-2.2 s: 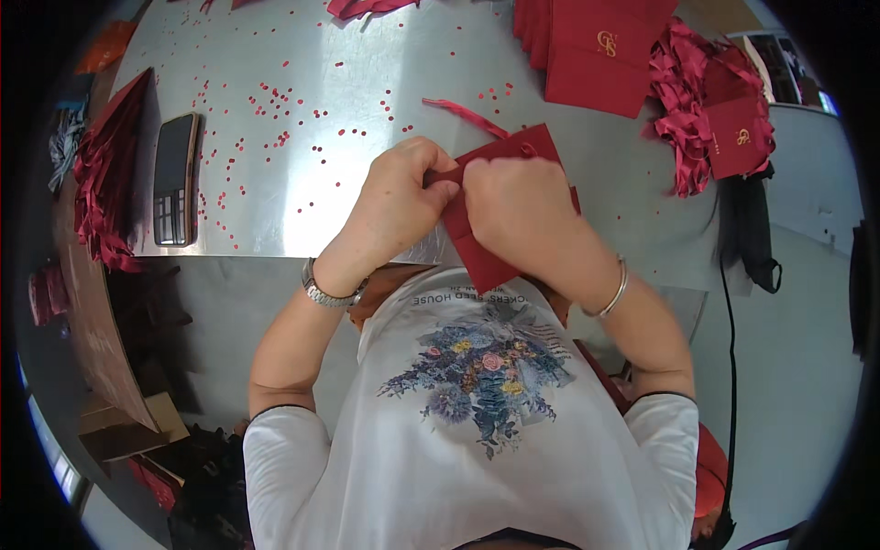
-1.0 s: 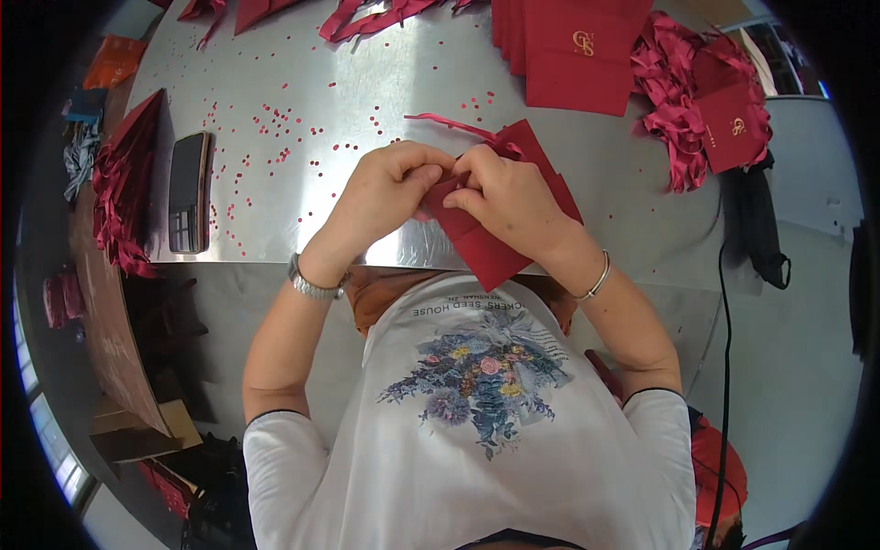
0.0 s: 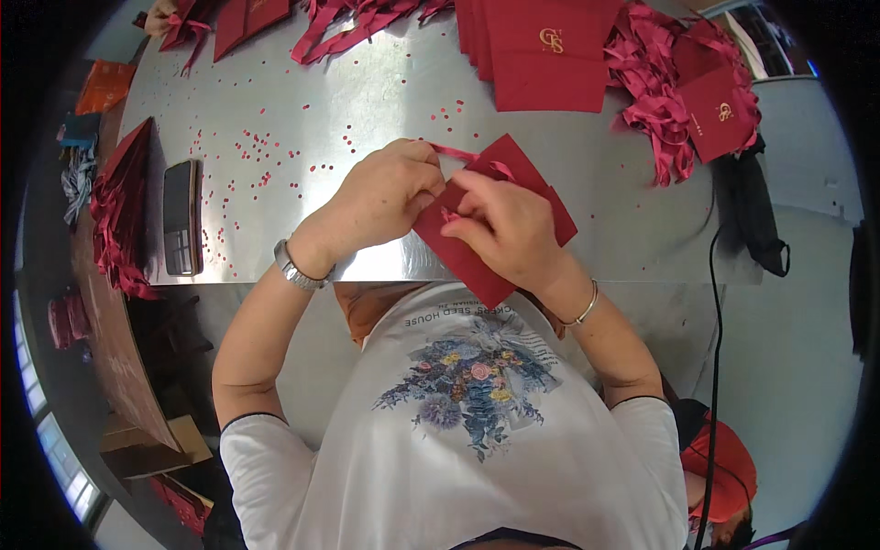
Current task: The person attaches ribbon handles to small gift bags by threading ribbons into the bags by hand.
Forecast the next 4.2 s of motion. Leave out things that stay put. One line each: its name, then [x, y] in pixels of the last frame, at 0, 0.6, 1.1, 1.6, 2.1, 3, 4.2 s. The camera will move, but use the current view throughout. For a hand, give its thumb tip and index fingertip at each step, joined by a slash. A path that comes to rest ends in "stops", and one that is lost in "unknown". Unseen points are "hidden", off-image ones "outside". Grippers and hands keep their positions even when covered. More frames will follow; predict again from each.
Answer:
red paper gift bag with gold logo: [496, 220] [489, 207] [502, 208] [497, 260] [511, 234] [506, 234] [514, 217]
pink satin ribbon handle: [474, 170] [482, 239] [476, 239] [480, 255] [499, 230] [482, 190] [488, 157]
left hand: [427, 197]/[429, 194] [412, 182]/[419, 178] [427, 198]/[432, 189] [435, 206]/[434, 201] [425, 175]/[448, 159] [448, 136]/[462, 123] [486, 163]/[480, 153]
right hand: [455, 222]/[462, 176] [511, 202]/[510, 173] [479, 210]/[477, 176] [490, 242]/[499, 232] [545, 226]/[553, 200] [523, 237]/[533, 229] [620, 149]/[627, 136]

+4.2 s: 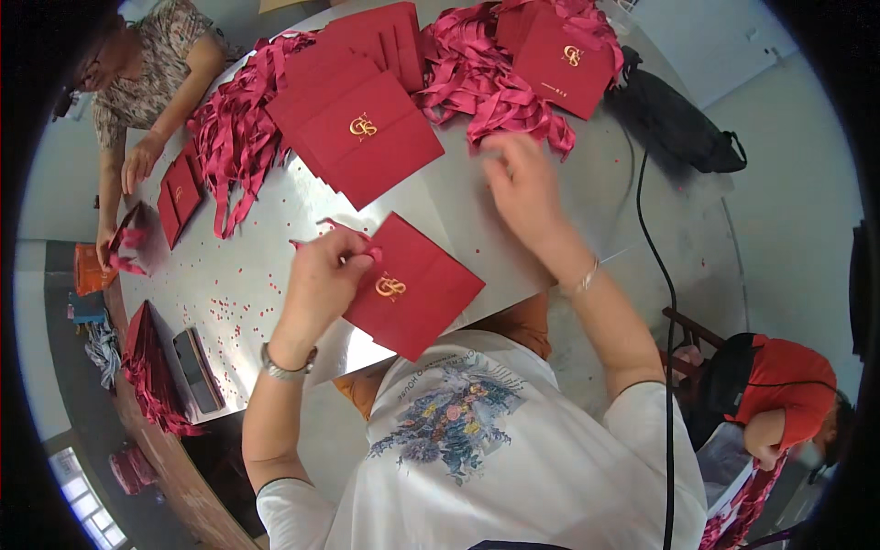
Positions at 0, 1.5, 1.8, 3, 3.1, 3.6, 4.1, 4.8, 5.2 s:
red paper gift bag with gold logo: [410, 286] [406, 259] hidden hidden hidden hidden [363, 287] [381, 273] [388, 267]
pink satin ribbon handle: [366, 252] hidden hidden hidden hidden hidden hidden [319, 223] [319, 223]
pink satin ribbon handle: hidden [461, 180] [458, 177] [475, 173] [475, 171] [449, 182] [443, 207] [477, 205] [476, 205]
left hand: [365, 257]/[359, 252] [340, 272]/[323, 250] [372, 247]/[351, 221] [368, 211]/[356, 193] [363, 213]/[351, 197] [346, 226]/[335, 211] [312, 279]/[298, 261] [221, 182]/[169, 183] [344, 271]/[298, 244]
right hand: [479, 172]/[481, 156] [449, 251]/[451, 238] [442, 253]/[446, 250] [443, 247]/[440, 254] [443, 249]/[441, 255] [433, 261]/[436, 260] [450, 274]/[442, 266] [484, 254]/[482, 244] [485, 251]/[485, 240]

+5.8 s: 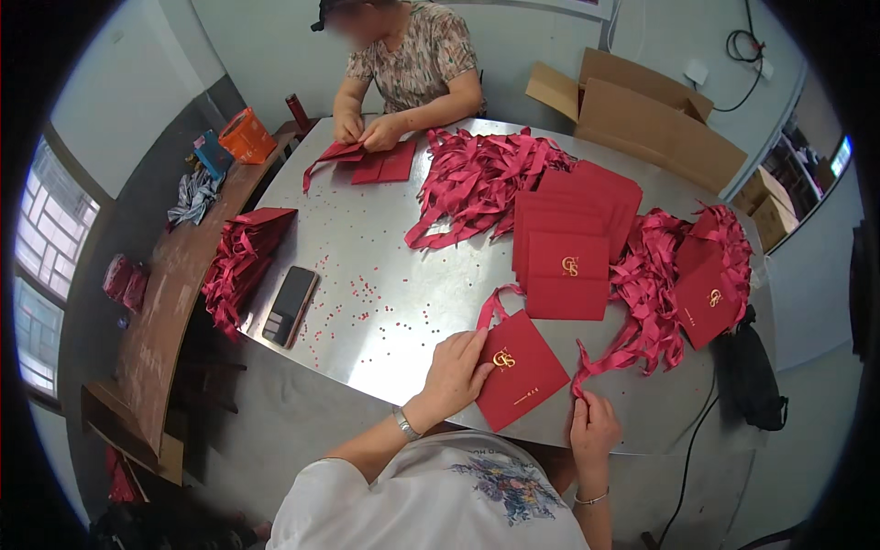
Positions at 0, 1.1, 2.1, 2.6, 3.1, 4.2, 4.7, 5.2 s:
red paper gift bag with gold logo: [517, 370] [491, 365] [490, 364] [490, 364] [492, 364] [512, 365] [516, 366] [505, 388]
left hand: [489, 367]/[484, 330] [466, 359]/[468, 327] unknown
right hand: [581, 400]/[585, 394] [561, 403]/[567, 400] [557, 404]/[563, 400] [554, 403]/[561, 397] [558, 403]/[563, 397] [582, 403]/[588, 389] [593, 393]/[593, 378] [528, 362]/[532, 357]

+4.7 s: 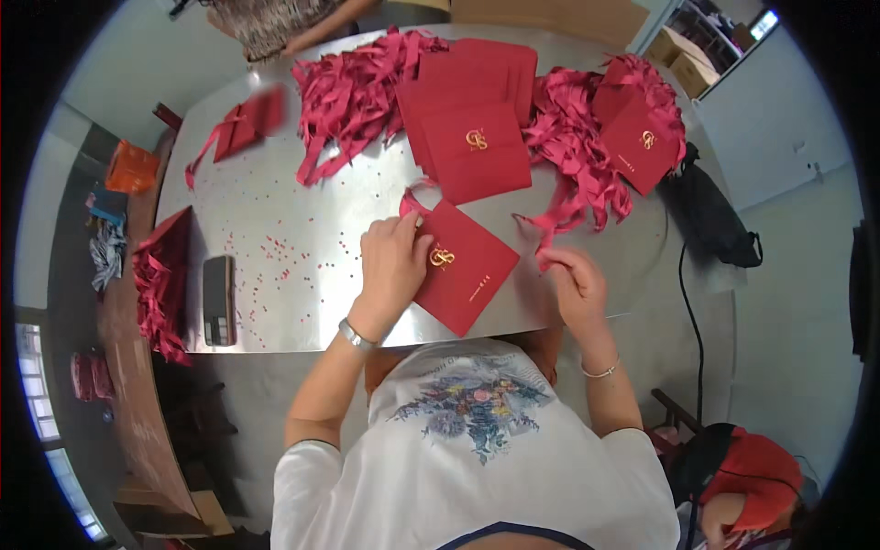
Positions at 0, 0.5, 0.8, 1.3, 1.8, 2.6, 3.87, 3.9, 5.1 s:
red paper gift bag with gold logo: [458, 267] [455, 291] [457, 301] [461, 314] [456, 306] [471, 310] [468, 315] [469, 315] [472, 305]
pink satin ribbon handle: [553, 230] [528, 241] [522, 247] [517, 256] [512, 251] [521, 246] [478, 271] stops
left hand: [427, 241]/[418, 223] [442, 257]/[433, 242] [440, 267]/[432, 250] [438, 285]/[435, 270] [438, 272]/[438, 264] [455, 264]/[461, 260] [409, 296]/[409, 281] [414, 302]/[413, 285] [419, 308]/[415, 298]
right hand: [548, 268]/[543, 252] [467, 257]/[470, 251] [456, 261]/[461, 257] [454, 276]/[460, 273] [450, 275]/[458, 277] [465, 271]/[471, 256] [470, 277]/[473, 257] [472, 278]/[473, 257] [520, 365]/[509, 345]

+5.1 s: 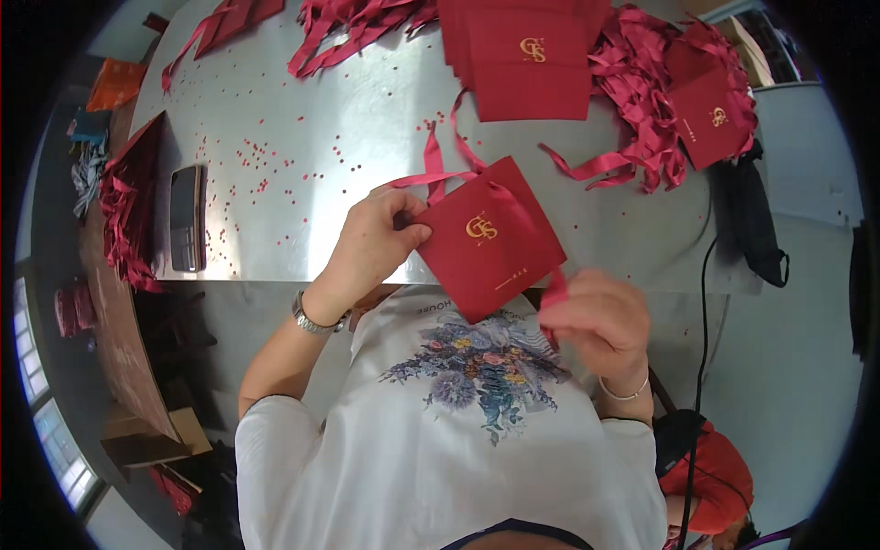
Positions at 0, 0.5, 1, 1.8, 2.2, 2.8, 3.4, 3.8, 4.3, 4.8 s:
red paper gift bag with gold logo: [488, 239] [487, 249] [488, 250] [494, 223] [497, 235] [486, 210] [485, 219] [485, 218] [484, 217] [506, 227]
pink satin ribbon handle: [437, 168] [437, 168] [437, 168] [437, 168] [437, 168] [437, 168] [437, 168] [437, 168] [437, 168] [510, 171]
pink satin ribbon handle: [516, 209] [503, 203] [508, 203] [489, 173] [495, 196] [486, 186] [466, 212] [443, 192] [445, 190] [486, 211]
left hand: [422, 233]/[419, 220] [426, 239]/[427, 227] [432, 245]/[434, 227] [429, 229]/[429, 219] [435, 224]/[442, 217] [411, 201]/[415, 200] [383, 181]/[386, 179] [373, 116]/[373, 114] [418, 216]/[404, 204] [451, 227]/[434, 218]
right hand: [545, 339]/[540, 316] [462, 240]/[467, 232] [459, 240]/[462, 232] [442, 213]/[446, 203] [445, 229]/[453, 217] [480, 250]/[483, 231] [483, 262]/[513, 198] [482, 260]/[505, 203] [482, 257]/[505, 203] [541, 237]/[602, 182]

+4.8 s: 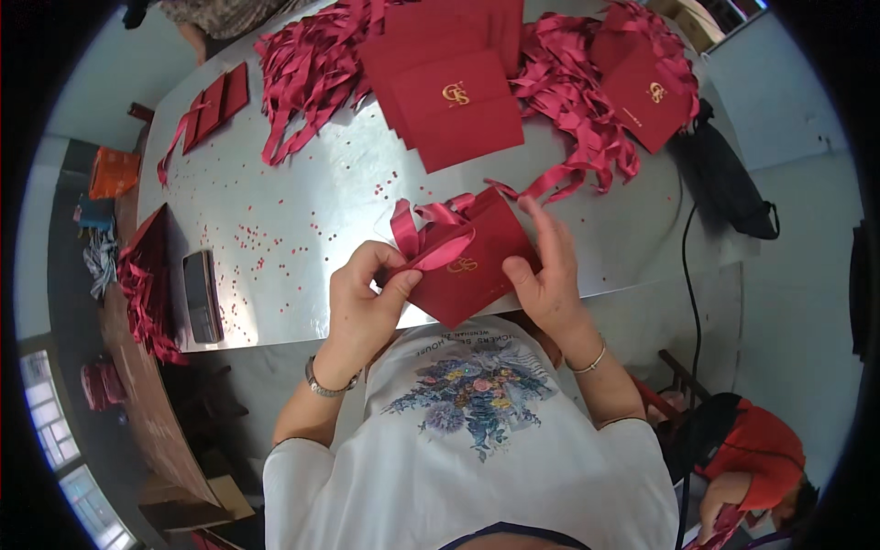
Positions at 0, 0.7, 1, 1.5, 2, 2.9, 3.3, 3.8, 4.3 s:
red paper gift bag with gold logo: [467, 261] [474, 283] [471, 304] [461, 295] [640, 119] [651, 112] stops
pink satin ribbon handle: [443, 213] [485, 220] [470, 238] [474, 205] [684, 87] hidden hidden hidden hidden
pink satin ribbon handle: [443, 252] [473, 258] [474, 277] [446, 261] [665, 92] hidden hidden hidden hidden
red paper gift bag with gold logo: [459, 109] [459, 109] [459, 109] [459, 109] [459, 109] [461, 115] [424, 192] [441, 271] [441, 282]
pink satin ribbon handle: [542, 184] [542, 184] [542, 184] [542, 184] [542, 184] [561, 190] [548, 186] [527, 214] [519, 217]
left hand: [416, 272]/[399, 267] [448, 270]/[434, 256] [450, 287]/[439, 273] [424, 273]/[406, 262] [425, 236]/[417, 203] [442, 87]/[438, 65] [399, 164]/[395, 146] [425, 239]/[417, 228] [428, 250]/[425, 235]
right hand: [496, 263]/[544, 196] [507, 246]/[522, 206] [484, 239]/[486, 234] [515, 221]/[528, 194] [668, 167]/[669, 156] [516, 228]/[504, 209] [525, 205]/[522, 198] [453, 238]/[455, 226] [454, 239]/[457, 236]

